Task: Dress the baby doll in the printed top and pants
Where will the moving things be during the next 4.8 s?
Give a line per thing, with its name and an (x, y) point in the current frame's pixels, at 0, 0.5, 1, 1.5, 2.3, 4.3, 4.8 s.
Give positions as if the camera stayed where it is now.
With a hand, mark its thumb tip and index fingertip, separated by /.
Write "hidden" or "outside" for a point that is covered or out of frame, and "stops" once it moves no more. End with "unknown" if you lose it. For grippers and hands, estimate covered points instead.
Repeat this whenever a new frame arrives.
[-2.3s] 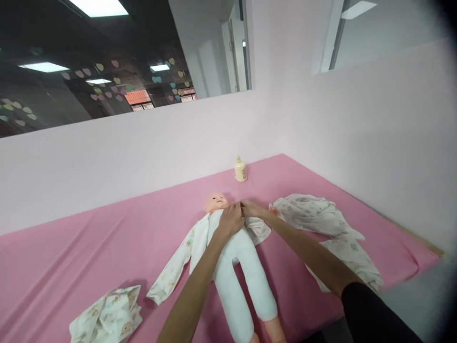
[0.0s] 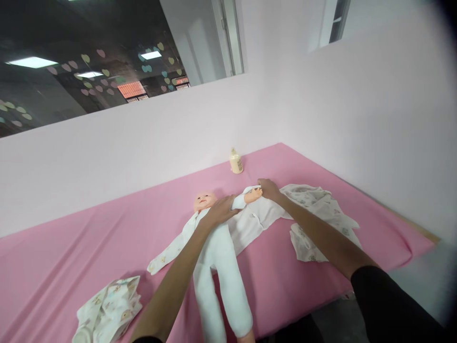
white baby top with orange print: (230, 224) (233, 225) (237, 226) (237, 223) (237, 226) (213, 221) (211, 223)
left hand: (239, 210)/(236, 207) (249, 208)/(250, 202) (250, 201)/(251, 192) (243, 195)/(242, 189) (244, 195)/(244, 192) (240, 203)/(241, 201) (241, 208)/(242, 205)

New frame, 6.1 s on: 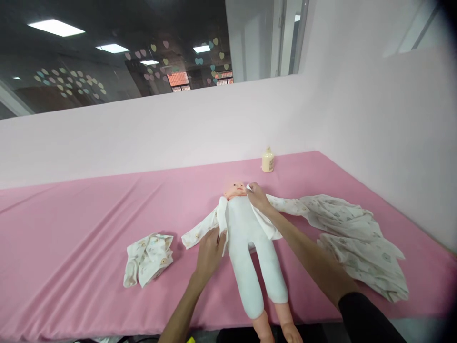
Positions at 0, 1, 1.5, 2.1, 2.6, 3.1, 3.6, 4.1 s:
left hand: (225, 231)/(221, 242) (231, 203)/(231, 203) (234, 199)/(234, 198) (235, 198)/(236, 201) (235, 199)/(237, 201) (236, 198)/(237, 205) (238, 198)/(241, 198) (236, 198)/(240, 199)
right hand: (249, 189)/(248, 192) (256, 237)/(250, 239) (241, 206)/(246, 205) (254, 202)/(251, 201) (261, 201)/(260, 203) (258, 200)/(258, 202) (245, 190)/(249, 198) (238, 194)/(238, 201)

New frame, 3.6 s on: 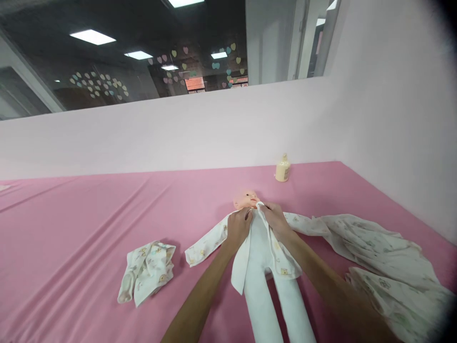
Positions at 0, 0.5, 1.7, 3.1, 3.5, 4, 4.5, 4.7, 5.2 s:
white baby top with orange print: (257, 232) (252, 231) (246, 233) (248, 233) (249, 230) (254, 232) (258, 231) stops
left hand: (250, 211)/(253, 211) (248, 211)/(252, 212) (245, 209)/(247, 217) (241, 224)/(237, 228) (238, 216)/(237, 223) (251, 217)/(250, 226) (252, 223)/(256, 223) (253, 224)/(258, 224) (255, 219)/(258, 226)
right hand: (259, 204)/(263, 212) (250, 208)/(250, 216) (248, 212)/(239, 211) (261, 230)/(256, 230) (261, 218)/(264, 225) (259, 214)/(259, 221) (260, 216)/(257, 223) (261, 216)/(253, 218) (263, 220)/(255, 212)

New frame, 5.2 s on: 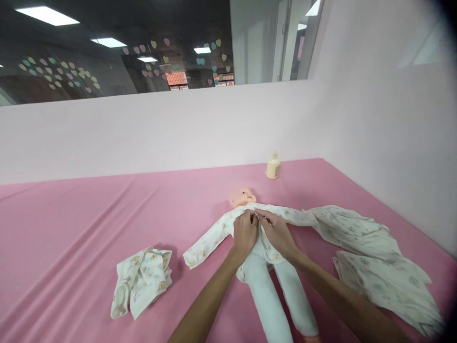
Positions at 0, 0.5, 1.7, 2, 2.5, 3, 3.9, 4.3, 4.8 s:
right hand: (261, 216)/(253, 209) (263, 222)/(253, 215) (259, 224)/(250, 214) (260, 227)/(253, 212) (254, 223)/(253, 217) (259, 219)/(259, 225) (260, 217)/(255, 216) stops

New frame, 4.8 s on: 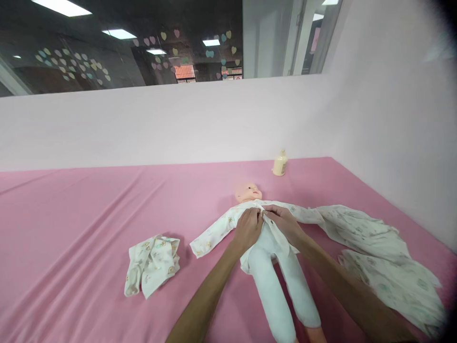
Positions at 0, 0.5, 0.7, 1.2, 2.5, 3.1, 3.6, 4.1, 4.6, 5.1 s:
left hand: (261, 215)/(262, 218) (260, 215)/(263, 216) (260, 216)/(263, 216) (260, 215)/(263, 216) (258, 212)/(260, 222) (258, 211)/(259, 219) (258, 210)/(259, 219) (260, 237)/(260, 237) (260, 235)/(261, 232) (250, 228)/(253, 223)
right hand: (264, 211)/(259, 209) (269, 211)/(263, 212) (266, 212)/(263, 212) (266, 212)/(262, 215) (265, 222)/(258, 211) (265, 222)/(259, 208) (267, 219)/(260, 210) (272, 244)/(269, 228) (279, 238)/(272, 231) (283, 233)/(276, 231)

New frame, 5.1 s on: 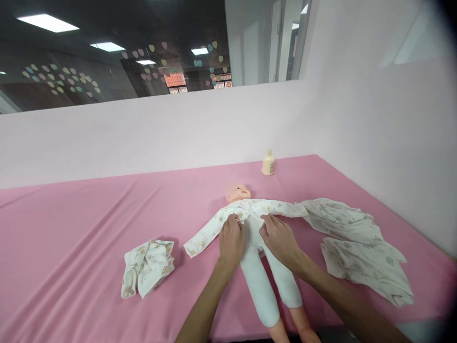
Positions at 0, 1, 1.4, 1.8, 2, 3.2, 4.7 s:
left hand: (238, 225)/(240, 220) (250, 227)/(255, 229) (253, 229)/(257, 230) (250, 229)/(256, 235) (251, 230)/(256, 238) (252, 223)/(255, 233) (258, 233)/(259, 233)
right hand: (268, 227)/(262, 226) (262, 223)/(255, 222) (261, 228)/(253, 223) (263, 237)/(254, 223) (262, 236)/(253, 223) (263, 235)/(255, 222) (264, 228)/(263, 235)

